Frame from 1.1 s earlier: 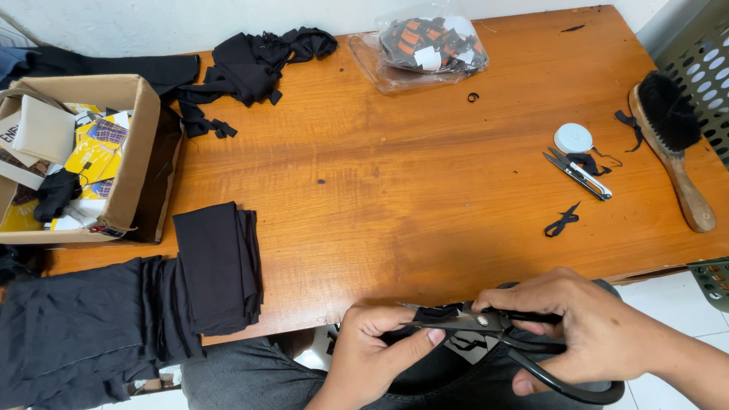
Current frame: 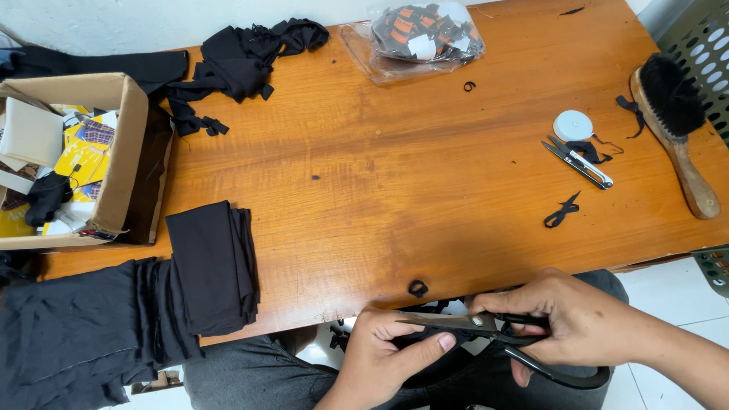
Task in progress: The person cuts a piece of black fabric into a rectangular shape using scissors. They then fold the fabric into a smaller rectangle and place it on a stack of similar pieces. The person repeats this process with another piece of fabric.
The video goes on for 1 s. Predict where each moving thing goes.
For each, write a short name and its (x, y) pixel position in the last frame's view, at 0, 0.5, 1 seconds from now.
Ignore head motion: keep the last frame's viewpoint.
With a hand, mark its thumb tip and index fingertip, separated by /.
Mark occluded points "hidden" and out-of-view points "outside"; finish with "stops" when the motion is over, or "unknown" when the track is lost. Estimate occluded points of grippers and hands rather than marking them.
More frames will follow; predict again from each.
large black-handled scissors: (501, 333) (499, 234) (492, 229)
long black fabric strip: (427, 328) (413, 322) (346, 284)
left hand: (455, 336)/(462, 329) (429, 327)/(431, 304) (283, 198)/(268, 184)
right hand: (526, 355)/(480, 347) (507, 266)/(503, 213) (501, 261)/(506, 213)

